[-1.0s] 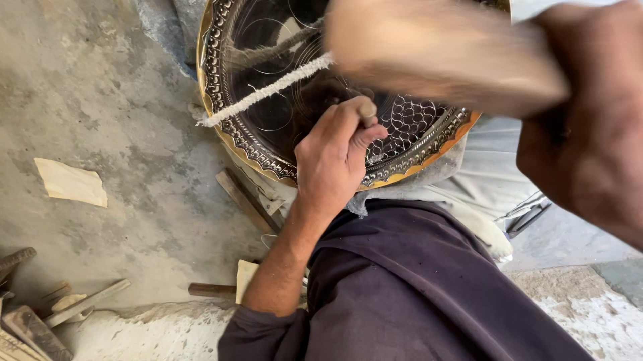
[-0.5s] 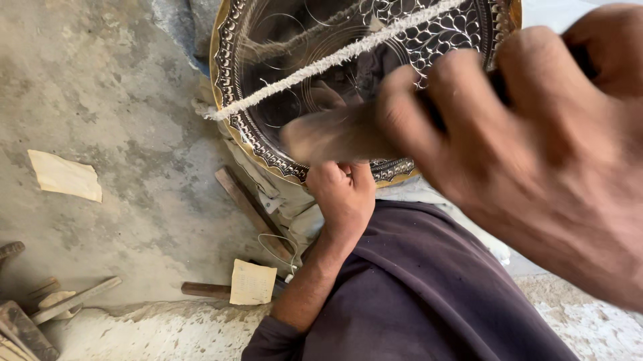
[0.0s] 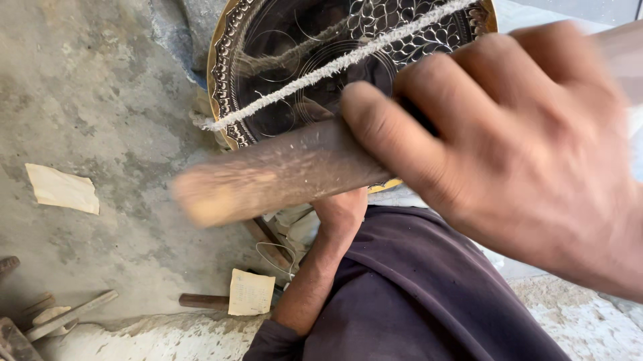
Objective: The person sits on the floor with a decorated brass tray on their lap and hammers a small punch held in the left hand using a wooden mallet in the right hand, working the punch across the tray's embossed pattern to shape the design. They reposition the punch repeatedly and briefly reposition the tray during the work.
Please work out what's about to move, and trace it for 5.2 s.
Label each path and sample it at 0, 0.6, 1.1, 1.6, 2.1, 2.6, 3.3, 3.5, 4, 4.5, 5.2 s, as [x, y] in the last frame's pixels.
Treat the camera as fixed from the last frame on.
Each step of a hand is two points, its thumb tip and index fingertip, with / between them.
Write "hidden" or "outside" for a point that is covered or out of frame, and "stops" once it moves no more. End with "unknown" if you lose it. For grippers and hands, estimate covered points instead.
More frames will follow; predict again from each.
wooden mallet: [372, 140] [445, 93] [471, 155] [595, 110] [507, 122] [491, 94] [451, 95] [500, 76] [433, 78] [484, 100] [413, 94]
small metal punch: hidden hidden [333, 120] [405, 121] [392, 124] [324, 138] [359, 119] [370, 113] hidden hidden [334, 146]
left hand: [355, 158]/[348, 151] [374, 137]/[357, 129] [361, 122]/[349, 112] [393, 141]/[407, 107] [392, 143]/[395, 113] [353, 129]/[333, 127] [368, 127]/[360, 117] [386, 123]/[372, 94] [366, 132]/[351, 128] [371, 128]/[363, 108] [356, 142]/[342, 142]
right hand: [404, 134]/[360, 80] [473, 92]/[446, 49] [552, 168]/[522, 105] [525, 164]/[563, 134] [543, 163]/[557, 112] [571, 99]/[558, 44] [549, 99]/[513, 51] [560, 99]/[548, 61] [487, 64]/[454, 21] [561, 113]/[546, 70] [472, 96]/[466, 58]

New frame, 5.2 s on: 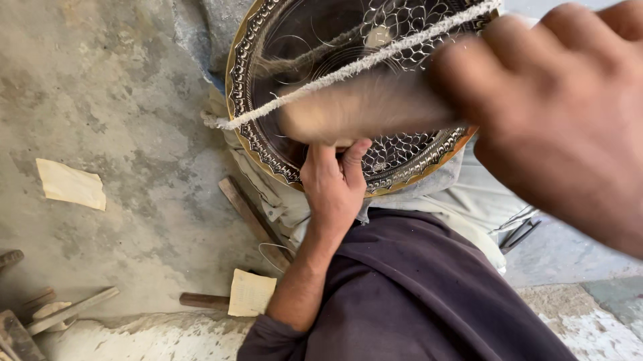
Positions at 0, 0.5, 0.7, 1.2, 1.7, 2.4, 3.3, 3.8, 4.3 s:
wooden mallet: [422, 98] [374, 151] [443, 114] [441, 104] [504, 83] [562, 178] [496, 121] [461, 108] [481, 110]
small metal punch: [344, 146] hidden hidden hidden hidden [465, 138] [378, 142] [333, 144] [365, 132]
left hand: [364, 144]/[351, 143] [362, 164]/[355, 160] [354, 158]/[356, 164] [362, 128]/[350, 127] [404, 121]/[386, 107] [434, 135]/[460, 126] [393, 130]/[377, 114] [361, 144]/[342, 140] [376, 150]/[364, 125]
right hand: [477, 100]/[472, 66] [371, 128]/[342, 85] [390, 138]/[357, 96] [517, 98]/[486, 54] [573, 87]/[552, 30] [518, 195]/[550, 178] [556, 142]/[545, 94] [517, 131]/[512, 66] [531, 134]/[529, 73]

